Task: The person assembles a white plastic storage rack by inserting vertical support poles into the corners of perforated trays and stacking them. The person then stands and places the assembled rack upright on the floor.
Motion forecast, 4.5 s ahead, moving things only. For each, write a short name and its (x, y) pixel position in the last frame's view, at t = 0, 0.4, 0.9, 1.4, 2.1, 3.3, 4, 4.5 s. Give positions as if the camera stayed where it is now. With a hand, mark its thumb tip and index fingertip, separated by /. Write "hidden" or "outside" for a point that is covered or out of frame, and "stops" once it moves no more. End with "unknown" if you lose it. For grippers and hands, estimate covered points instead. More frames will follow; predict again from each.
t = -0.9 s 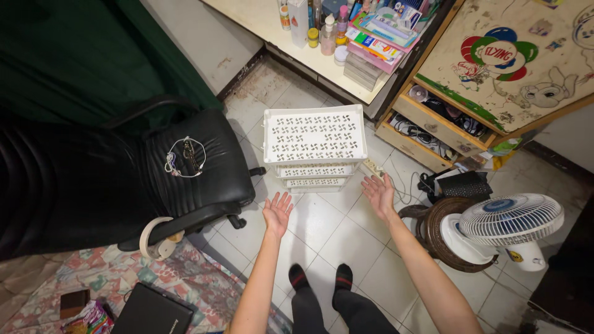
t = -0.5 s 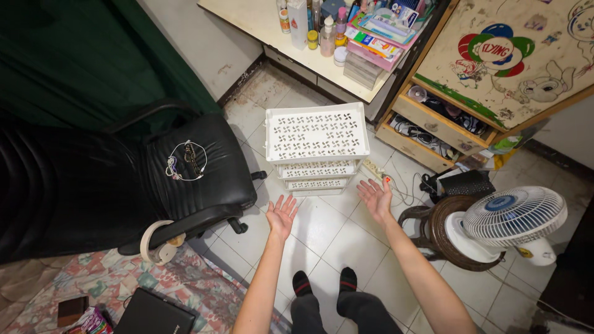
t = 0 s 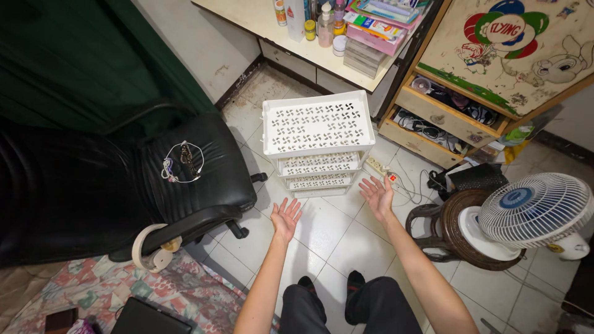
left hand: (274, 204)/(287, 198) (278, 203)/(290, 197) (282, 194)/(294, 188) (280, 186)/(292, 180) (280, 187)/(290, 176) (275, 180)/(288, 166) (270, 179)/(285, 161) (272, 185)/(288, 169)
right hand: (387, 176)/(371, 177) (386, 177)/(371, 175) (382, 171)/(370, 167) (378, 162)/(365, 157) (377, 171)/(363, 162) (362, 172)/(352, 158) stops

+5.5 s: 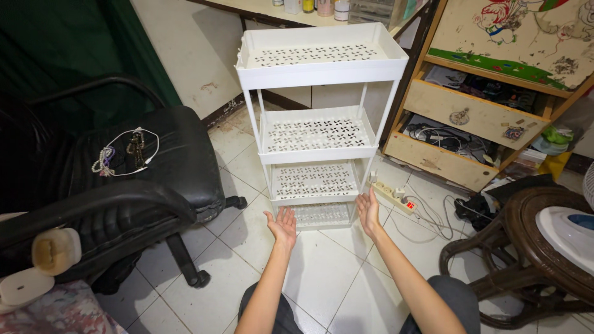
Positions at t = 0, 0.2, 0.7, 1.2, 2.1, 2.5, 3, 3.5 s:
left hand: (263, 212)/(284, 206) (266, 219)/(286, 215) (266, 229)/(285, 226) (268, 227)/(286, 224) (267, 222)/(286, 218) (265, 221)/(284, 216) (252, 218)/(273, 211) (253, 217)/(275, 210)
right hand: (373, 190)/(363, 194) (372, 194)/(364, 199) (370, 202)/(363, 209) unknown

